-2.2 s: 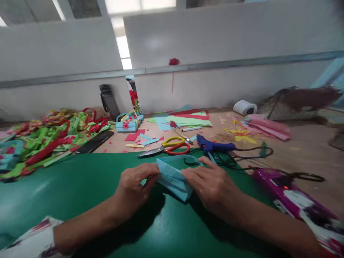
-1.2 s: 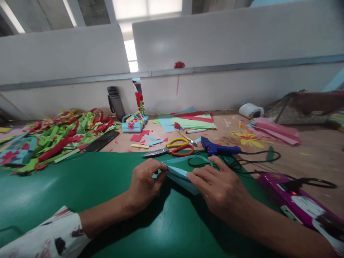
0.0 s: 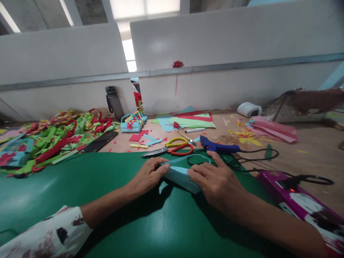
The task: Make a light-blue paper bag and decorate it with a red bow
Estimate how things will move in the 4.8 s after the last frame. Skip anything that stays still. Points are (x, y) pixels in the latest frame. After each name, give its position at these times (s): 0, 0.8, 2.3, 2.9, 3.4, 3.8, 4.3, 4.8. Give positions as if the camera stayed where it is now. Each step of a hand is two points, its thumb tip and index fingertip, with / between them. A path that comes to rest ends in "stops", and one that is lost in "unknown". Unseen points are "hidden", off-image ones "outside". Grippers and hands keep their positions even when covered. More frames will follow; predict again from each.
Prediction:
light-blue paper bag with handle: (180, 176) (173, 182) (177, 177) (177, 180) (173, 192) (177, 196) (184, 197) (186, 195)
left hand: (170, 164)/(172, 170) (167, 177)/(170, 185) (164, 176)/(170, 173) (167, 181)/(168, 176) (182, 186)/(185, 164) (180, 182)/(180, 160) (182, 191)/(186, 163) (189, 186)/(184, 175)
right hand: (196, 173)/(189, 176) (195, 189)/(180, 180) (197, 184)/(193, 185) (196, 176)/(198, 182) (192, 181)/(194, 185) (194, 172)/(195, 178) (198, 170)/(204, 183) (198, 172)/(202, 183)

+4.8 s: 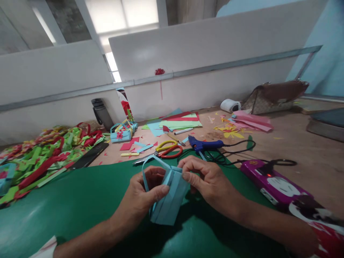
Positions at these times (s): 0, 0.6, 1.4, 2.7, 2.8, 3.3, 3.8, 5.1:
light-blue paper bag with handle: (171, 196) (172, 187) (178, 180) (170, 176) (169, 175) (170, 185) (166, 190) (174, 182)
left hand: (172, 187)/(169, 177) (171, 182)/(173, 171) (183, 207)/(187, 189) (173, 170)/(177, 166) (172, 170)/(177, 167) (173, 175)/(181, 173) (175, 173)/(179, 174) (175, 197)/(182, 161)
right hand: (180, 172)/(185, 182) (179, 169)/(176, 155) (173, 185)/(182, 149) (180, 177)/(177, 152) (182, 176)/(175, 157) (184, 178)/(168, 169) (175, 195)/(163, 190) (192, 180)/(183, 166)

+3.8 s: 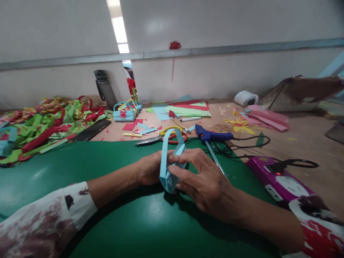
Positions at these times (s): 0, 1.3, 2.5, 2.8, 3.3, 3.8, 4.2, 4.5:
light-blue paper bag with handle: (171, 173) (182, 166) (183, 166) (185, 167) (184, 168) (173, 175) (179, 172) (180, 163)
left hand: (182, 158)/(185, 160) (181, 182)/(193, 148) (179, 173)/(191, 154) (187, 181)/(197, 154) (184, 178)/(194, 155) (183, 185)/(191, 170) (178, 186)/(190, 165) (177, 174)/(185, 157)
right hand: (180, 180)/(169, 173) (203, 168)/(197, 152) (197, 159)/(195, 152) (197, 158)/(197, 150) (200, 167)/(193, 164) (198, 178)/(193, 170) (198, 163)/(196, 165) (198, 165)/(197, 166)

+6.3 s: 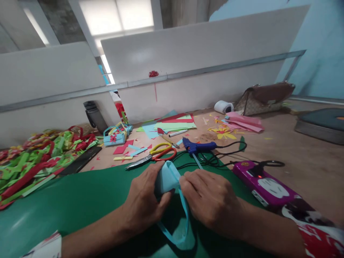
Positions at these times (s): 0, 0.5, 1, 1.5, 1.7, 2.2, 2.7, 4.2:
light-blue paper bag with handle: (168, 179) (166, 182) (169, 192) (166, 190) (167, 191) (155, 201) (151, 203) (159, 182)
left hand: (166, 188)/(166, 164) (164, 190)/(170, 171) (172, 202)/(183, 186) (171, 203)/(179, 184) (171, 204)/(178, 185) (161, 199)/(174, 188) (164, 177)/(175, 182) (150, 196)/(151, 181)
right hand: (185, 186)/(180, 188) (180, 195)/(178, 203) (173, 177)/(175, 178) (172, 178)/(176, 176) (171, 180)/(175, 176) (175, 191)/(170, 182) (174, 194)/(174, 190) (175, 183)/(181, 189)

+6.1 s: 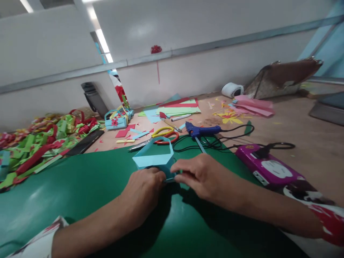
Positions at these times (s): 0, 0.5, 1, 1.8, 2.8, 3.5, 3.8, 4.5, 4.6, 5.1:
left hand: (161, 181)/(162, 191) (168, 179)/(170, 185) (162, 179)/(165, 191) unknown
right hand: (178, 175)/(175, 179) (180, 175)/(182, 177) (178, 176)/(180, 177) (181, 173)/(177, 171) (180, 169)/(170, 172) (187, 173)/(181, 177) (183, 172)/(183, 178) (179, 169)/(185, 177) (181, 169)/(185, 177) (186, 161)/(186, 174)

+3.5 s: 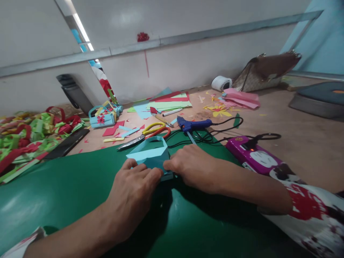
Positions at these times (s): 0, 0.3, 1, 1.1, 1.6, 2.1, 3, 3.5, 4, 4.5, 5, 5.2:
light-blue paper bag with handle: (152, 161) (154, 160) (153, 166) (154, 163) (154, 162) (151, 163) (148, 166) (149, 165) (150, 165) (152, 168) stops
left hand: (154, 175)/(156, 182) (155, 179)/(156, 182) (124, 172)/(143, 179) (127, 170)/(133, 178) (131, 172)/(129, 181) (130, 172)/(134, 181) (136, 174)/(130, 180) (136, 172)/(132, 180) (136, 170)/(133, 168) (135, 171)/(135, 168) (143, 177)/(140, 165) (143, 179)/(139, 169)
right hand: (180, 169)/(174, 174) (175, 168)/(175, 175) (172, 166)/(177, 174) (173, 166)/(177, 174) (178, 157)/(178, 170) (177, 164)/(167, 172) (167, 159)/(169, 166) (165, 149)/(160, 141) (161, 156)/(157, 157) (162, 155)/(156, 153) (162, 155)/(157, 157) (162, 156)/(157, 157)

